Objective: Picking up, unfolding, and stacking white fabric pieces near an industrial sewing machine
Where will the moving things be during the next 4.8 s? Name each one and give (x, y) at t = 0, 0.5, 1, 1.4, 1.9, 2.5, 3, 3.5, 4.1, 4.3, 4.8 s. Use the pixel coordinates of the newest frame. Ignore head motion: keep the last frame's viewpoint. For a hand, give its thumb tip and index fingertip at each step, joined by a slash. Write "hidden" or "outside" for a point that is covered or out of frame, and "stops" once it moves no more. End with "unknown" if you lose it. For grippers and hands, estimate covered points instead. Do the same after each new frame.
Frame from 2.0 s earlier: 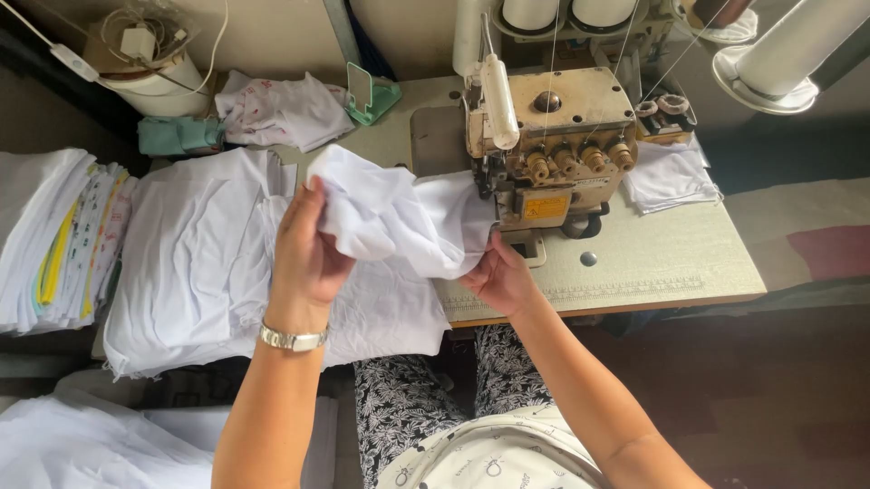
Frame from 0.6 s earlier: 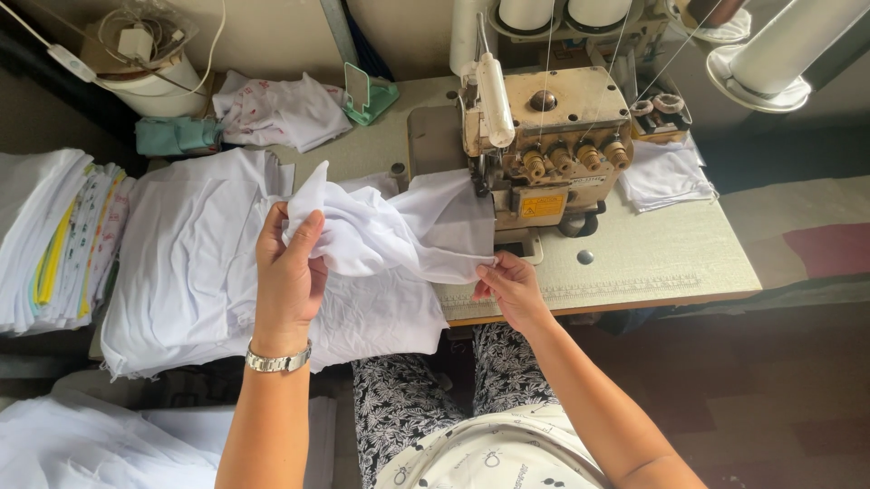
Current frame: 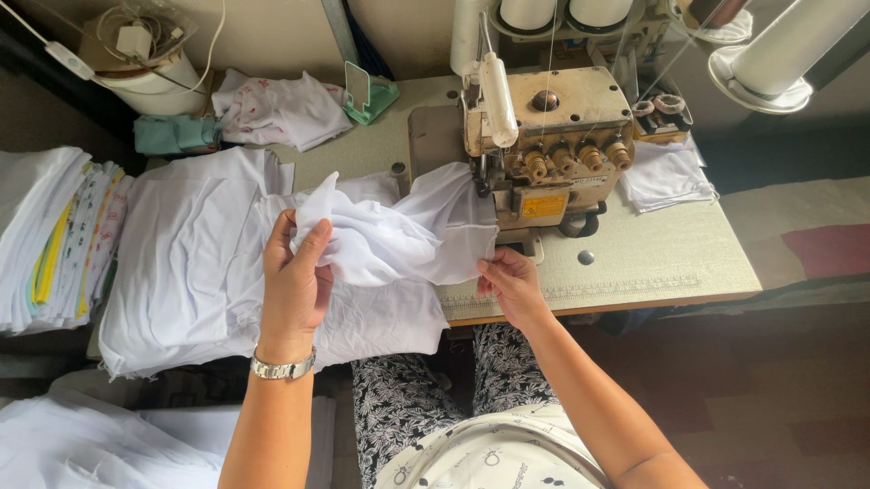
white fabric piece: (397, 234) (400, 240) (398, 241) (395, 242) (397, 240) (405, 245) (402, 240) (402, 242) (406, 247) stops
left hand: (324, 221)/(313, 227) (334, 239)/(323, 246) (327, 242)/(315, 247) (321, 242)/(309, 247) (317, 235)/(314, 240) (331, 240)/(322, 213) (313, 250)/(308, 234) (310, 235)/(312, 235) (314, 233)/(316, 243) (317, 234)/(318, 244) (334, 239)/(336, 249)
right hand: (479, 264)/(482, 263) (478, 256)/(482, 251) (485, 246)/(489, 221) (506, 229)/(502, 226) (513, 243)/(509, 246) (482, 254)/(483, 262) (481, 271)/(477, 274) (481, 271)/(477, 271) (481, 264)/(478, 266) (481, 261)/(478, 263) (482, 254)/(479, 256)

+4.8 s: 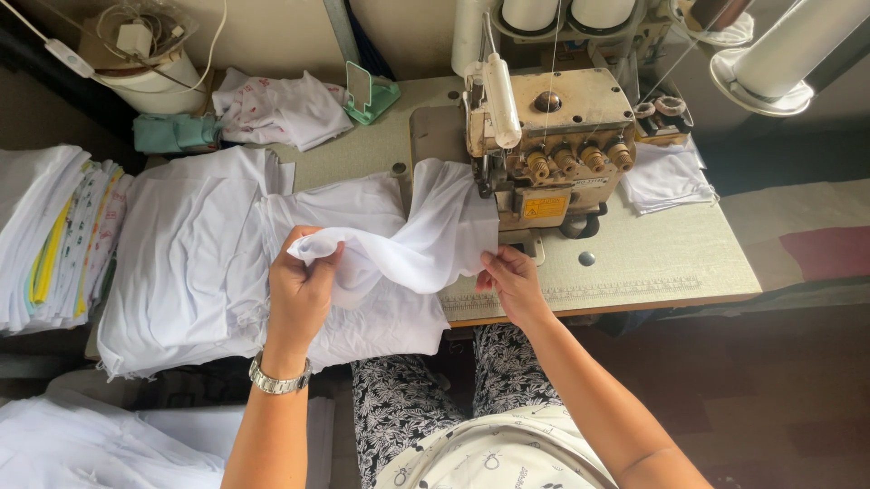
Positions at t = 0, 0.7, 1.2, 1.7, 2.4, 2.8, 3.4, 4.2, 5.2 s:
white fabric piece: (411, 249) (409, 255) (413, 255) (413, 258) (411, 264) (411, 265) (392, 251) (383, 241) (488, 308)
left hand: (335, 239)/(337, 248) (355, 250)/(359, 262) (357, 263)/(358, 256) (358, 269)/(359, 262) (358, 279)/(358, 261) (357, 285)/(356, 270) (349, 297)/(341, 279) (356, 312)/(345, 310) (506, 392)/(483, 391)
right hand: (482, 254)/(479, 256) (483, 255)/(482, 252) (480, 258)/(484, 255) (483, 255)/(488, 251) (490, 244)/(492, 240) (488, 247)/(495, 240) (443, 248)/(437, 214) (422, 240)/(416, 206) (502, 222)/(501, 214)

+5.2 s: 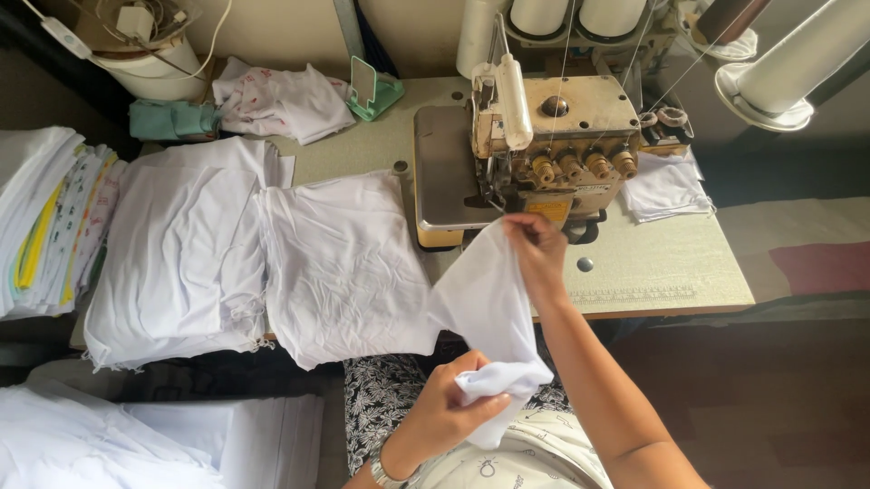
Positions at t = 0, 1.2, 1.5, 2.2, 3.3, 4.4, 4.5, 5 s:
white fabric piece: (489, 312) (466, 355) (453, 327) (424, 330) (331, 261) stops
white fabric piece: (183, 242) (183, 242) (183, 242) (183, 242) (183, 242) (223, 266) (240, 269) (246, 273)
left hand: (508, 399)/(485, 397) (452, 305)/(434, 318) (355, 305)/(330, 330) (270, 395)/(257, 404) (207, 269)/(184, 236) (217, 336)/(231, 337) (248, 334)/(256, 332) (279, 334)/(290, 345)
right hand: (506, 227)/(505, 218) (523, 452)/(528, 418) (554, 305)/(567, 298) (597, 274)/(592, 269) (332, 251)/(311, 231) (267, 309)/(252, 315) (307, 310)/(292, 314) (277, 352)/(258, 342)

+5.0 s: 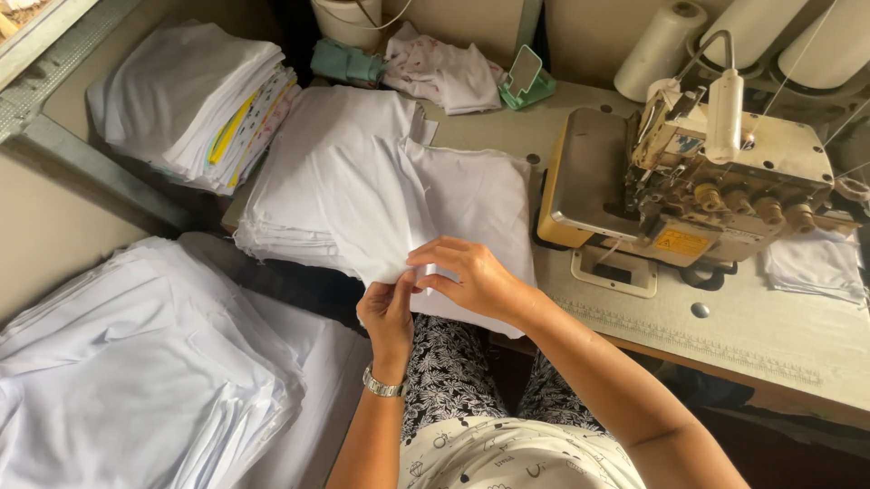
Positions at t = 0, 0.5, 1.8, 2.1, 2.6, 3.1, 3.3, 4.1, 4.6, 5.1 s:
white fabric piece: (381, 211) (432, 230) (542, 246) (529, 242) (511, 237) (550, 232) (550, 225) (561, 224) (551, 219) (538, 216)
left hand: (412, 268)/(415, 282) (441, 258)/(435, 280) (648, 120)/(644, 129) (593, 173)/(591, 176) (611, 220)/(620, 210) (641, 244)/(630, 195) (643, 235)/(630, 185) (615, 193)/(609, 178) (542, 234)/(530, 218) (523, 180)/(511, 179)
right hand: (418, 280)/(407, 265) (510, 229)/(505, 232) (646, 324)/(623, 314) (595, 252)/(599, 227) (638, 246)/(667, 209) (644, 248)/(684, 217) (651, 241)/(688, 214) (623, 252)/(655, 240) (608, 252)/(620, 244) (626, 249)/(626, 251)

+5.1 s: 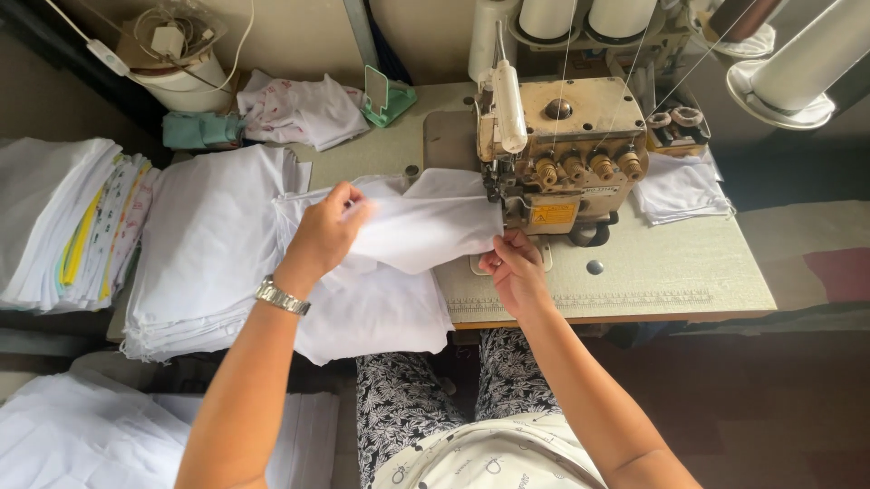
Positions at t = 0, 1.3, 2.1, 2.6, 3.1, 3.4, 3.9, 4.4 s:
white fabric piece: (419, 228) (396, 237) (397, 236) (394, 235) (395, 232) (398, 234) (409, 238) (412, 238)
left hand: (367, 209)/(362, 209) (309, 226)/(316, 200) (308, 237)/(321, 215) (302, 224)/(316, 213) (303, 226)/(313, 217) (305, 225)/(318, 215) (323, 220)/(325, 223) (327, 222)/(326, 226)
right hand: (495, 240)/(496, 241) (485, 256)/(492, 261) (483, 268)/(484, 268) (484, 270)/(485, 271) (486, 268)/(487, 271) (488, 267)/(489, 270) (488, 264)/(486, 267) (489, 260)/(489, 263)

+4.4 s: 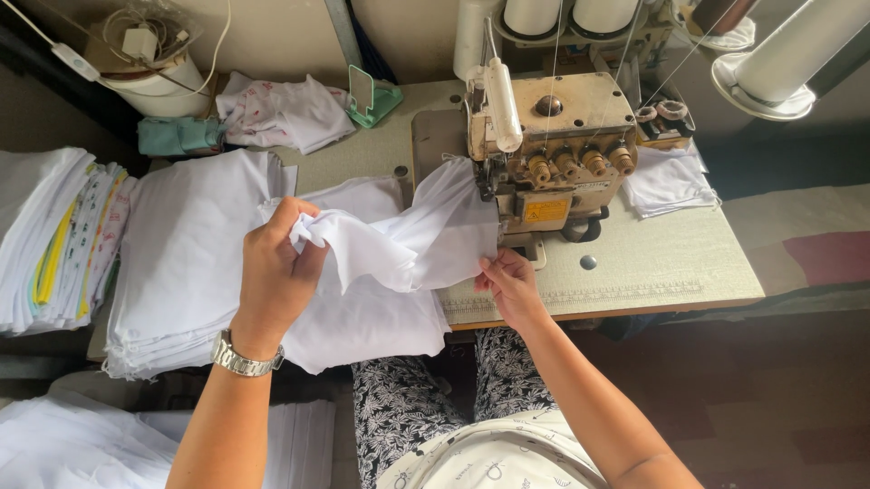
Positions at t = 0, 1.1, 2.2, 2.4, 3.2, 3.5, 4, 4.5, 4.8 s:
white fabric piece: (405, 242) (414, 235) (395, 204) (396, 206) (406, 224) (408, 223) (410, 226) stops
left hand: (318, 230)/(317, 235) (327, 226)/(333, 233) (304, 171)/(313, 181) (302, 177)/(311, 183) (322, 221)/(323, 191) (346, 227)/(332, 198) (337, 226)/(328, 204) (344, 236)/(340, 214) (349, 238)/(341, 217)
right hand: (483, 261)/(483, 264) (480, 257)/(482, 253) (491, 241)/(496, 256) (495, 246)/(499, 252) (481, 265)/(484, 266) (479, 269)/(481, 268) (482, 271)/(483, 270) (483, 269)/(486, 267) (483, 268)/(484, 257)

